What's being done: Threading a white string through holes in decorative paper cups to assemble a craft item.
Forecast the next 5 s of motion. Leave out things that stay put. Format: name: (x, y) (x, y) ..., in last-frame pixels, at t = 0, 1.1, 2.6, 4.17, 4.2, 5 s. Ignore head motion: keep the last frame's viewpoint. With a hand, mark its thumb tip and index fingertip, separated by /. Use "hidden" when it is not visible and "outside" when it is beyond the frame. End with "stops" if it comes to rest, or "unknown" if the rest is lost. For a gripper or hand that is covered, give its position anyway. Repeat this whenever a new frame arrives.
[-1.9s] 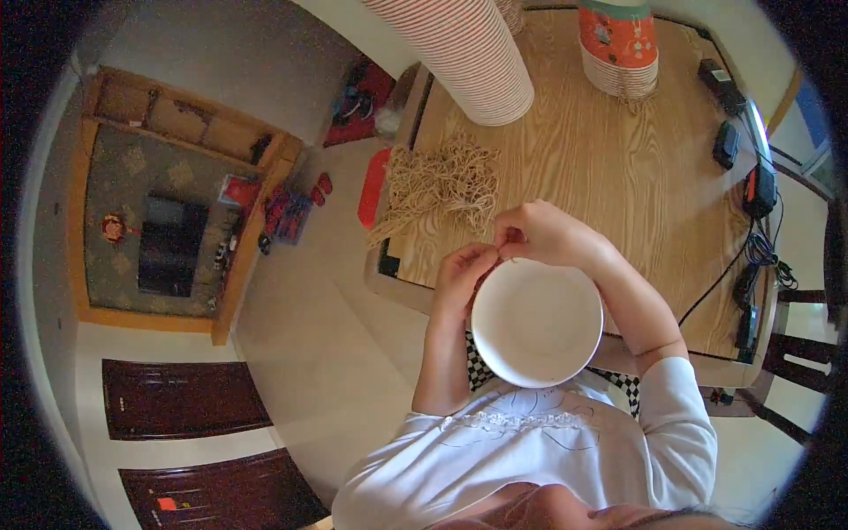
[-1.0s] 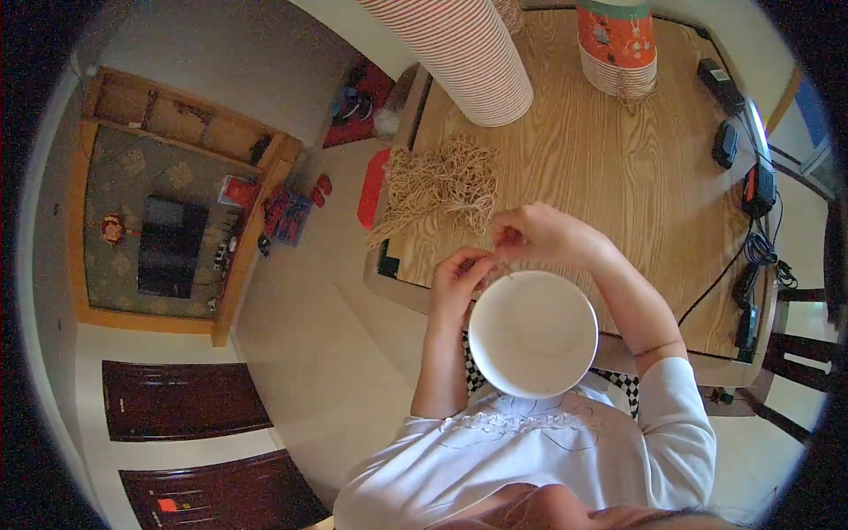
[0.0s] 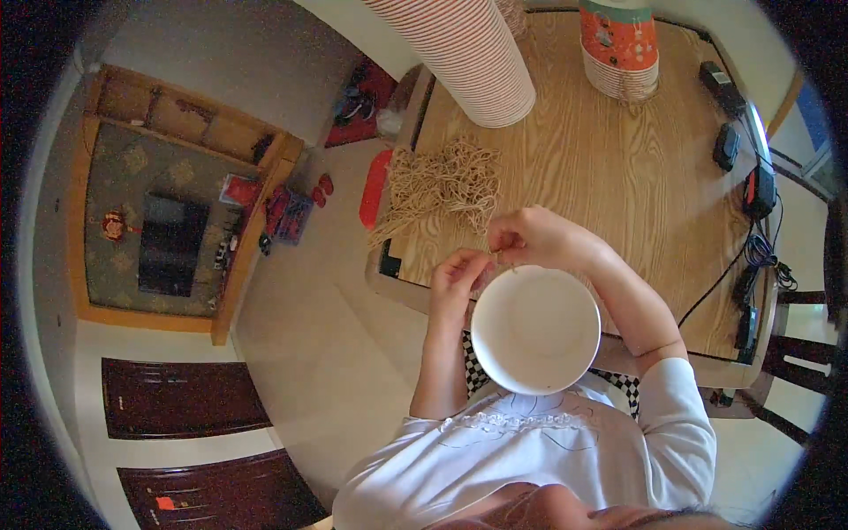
orange paper cup with white interior: (535, 330) (538, 326) (543, 324) (539, 358) stops
piece of beige string: (497, 260) (487, 263) (504, 257) (513, 284) (512, 284) (519, 290)
left hand: (481, 257)/(484, 259) (476, 250)/(488, 248) (493, 262)/(493, 257) (522, 273)/(522, 257) (524, 281)/(525, 262) (534, 299)/(535, 290)
right hand: (504, 260)/(503, 248) (499, 261)/(500, 259) (509, 260)/(509, 256) (543, 295)/(538, 294) stops

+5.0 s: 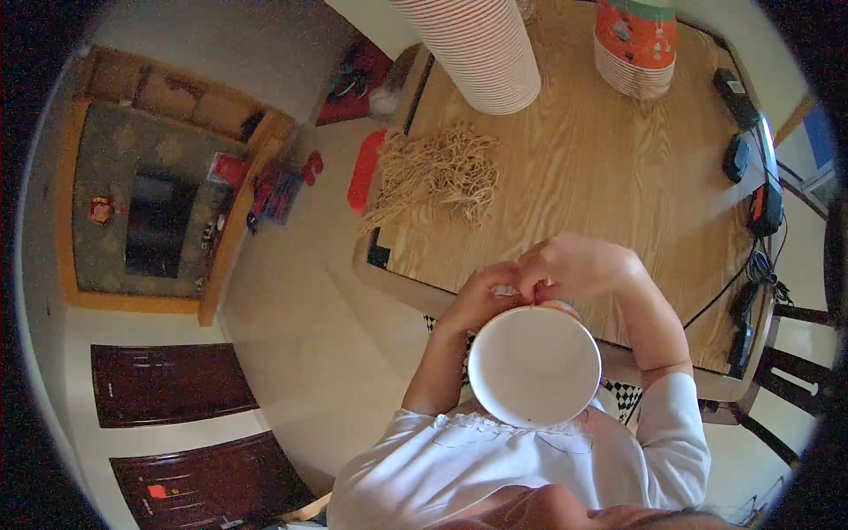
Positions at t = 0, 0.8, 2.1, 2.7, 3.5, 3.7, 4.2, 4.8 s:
orange paper cup with white interior: (534, 366) (537, 360) (503, 288) (503, 295) (502, 290) (495, 303) stops
piece of beige string: (514, 291) (490, 297) (464, 299) (472, 295) (506, 270) (505, 274) (508, 270) (505, 266)
left hand: (529, 300)/(530, 291) (480, 282)/(484, 273) (447, 294)/(456, 288) (455, 300)/(461, 302) (504, 267)/(497, 242) (518, 281)/(516, 243) (505, 263)/(505, 259) (501, 259)/(497, 256)
right hand: (540, 304)/(537, 300) (531, 317)/(522, 309) (534, 286)/(545, 268) (530, 292)/(528, 283) (549, 265)/(543, 245) (542, 265)/(528, 245) (528, 269)/(530, 257) (520, 265)/(525, 253)

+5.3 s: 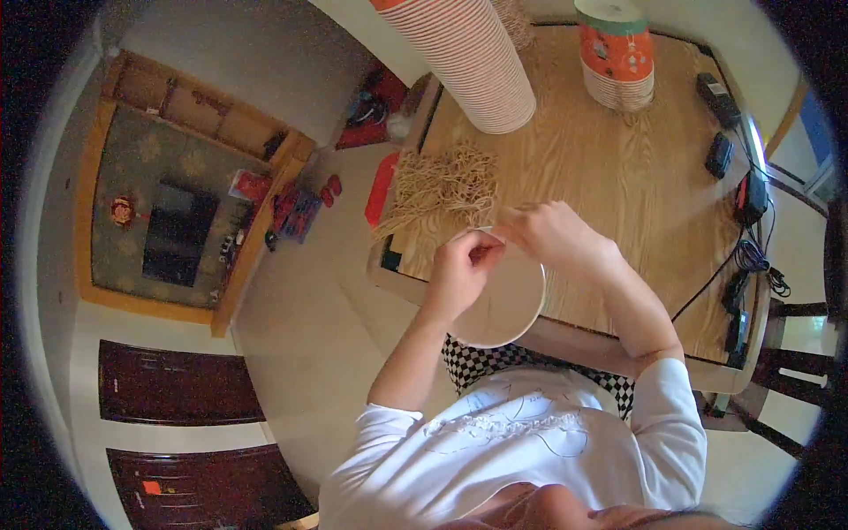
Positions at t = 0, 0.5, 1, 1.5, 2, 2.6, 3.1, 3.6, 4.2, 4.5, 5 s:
orange paper cup with white interior: (490, 288) (489, 287) (488, 287) (489, 287) (487, 284) (488, 285) (487, 286) (546, 308) (558, 318) stops
piece of beige string: (490, 265) (492, 277) (492, 277) (493, 277) (494, 275) (494, 276) (485, 269) (491, 292) (500, 310) stops
left hand: (496, 250)/(496, 247) (503, 246)/(499, 243) (506, 244)/(503, 241) (507, 243)/(500, 241) (508, 244)/(505, 239) (506, 242)/(502, 238) (496, 235)/(492, 216) (500, 239)/(505, 244) (524, 257)/(528, 252) (520, 258)/(523, 253) (518, 256)/(520, 259)
right hand: (515, 240)/(515, 228) (528, 226)/(528, 221) (523, 229)/(529, 222) (523, 233)/(525, 223) (525, 235)/(520, 222) (525, 234)/(521, 227) (524, 230)/(524, 225) (523, 231)/(528, 228) (512, 239)/(526, 240) (514, 247)/(522, 245) (518, 244)/(522, 241)

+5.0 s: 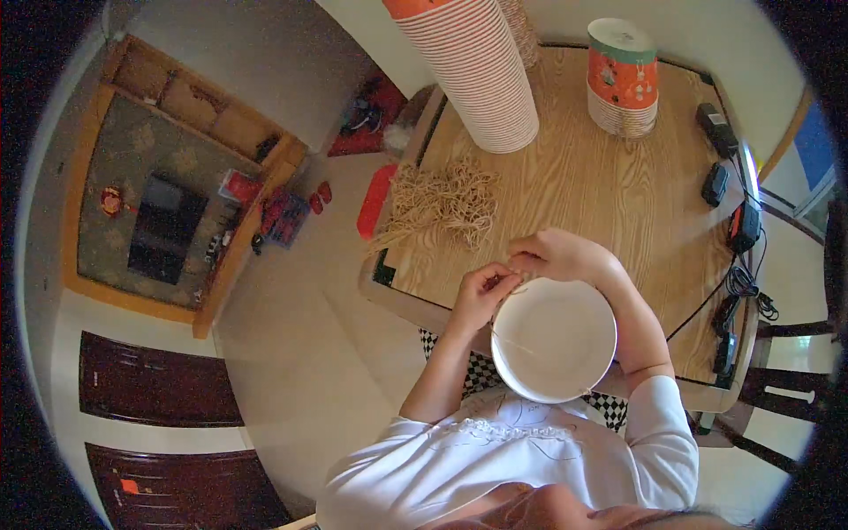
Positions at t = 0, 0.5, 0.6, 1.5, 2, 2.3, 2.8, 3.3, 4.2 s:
piece of beige string: (496, 330) (494, 327) (493, 326) (495, 320) (494, 319) (493, 318) (493, 318) (497, 313) (501, 307)
left hand: (517, 278)/(519, 281) (506, 278)/(501, 283) (502, 289)/(499, 287) (501, 269)/(507, 270) (497, 271)/(506, 273) (500, 267)/(508, 269) (495, 268)/(509, 266) (504, 270)/(508, 266) (505, 271)/(510, 269)

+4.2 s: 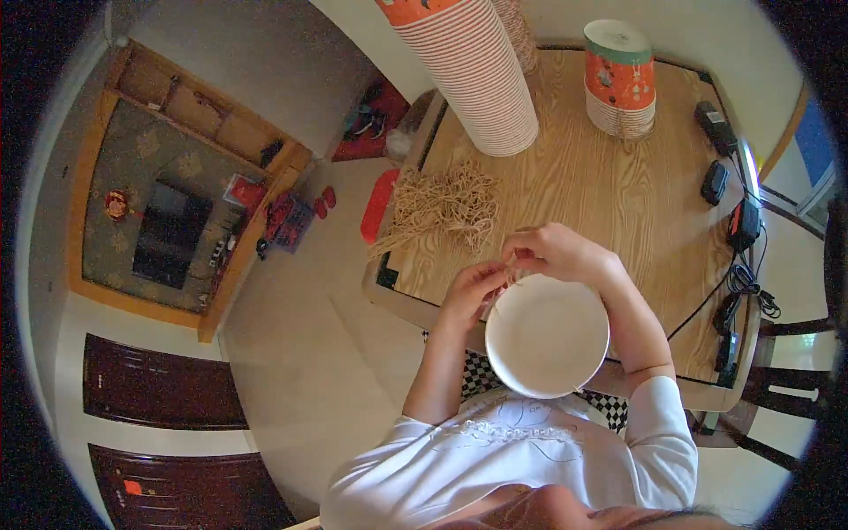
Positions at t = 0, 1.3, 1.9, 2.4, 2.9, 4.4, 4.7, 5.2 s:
orange paper cup with white interior: (547, 337) (543, 339) (547, 344) (546, 347) (544, 352) (541, 353) stops
left hand: (504, 273)/(510, 271) (482, 267)/(487, 264) (502, 286)/(497, 264) (506, 290)/(506, 283) (494, 293)/(494, 286) (483, 283)/(481, 280) (498, 289)/(493, 279) (492, 290)/(490, 286)
right hand: (517, 268)/(510, 258) (510, 285)/(507, 269) (514, 286)/(514, 272) (516, 289)/(514, 273) (518, 293)/(515, 280) (503, 295)/(509, 283) stops

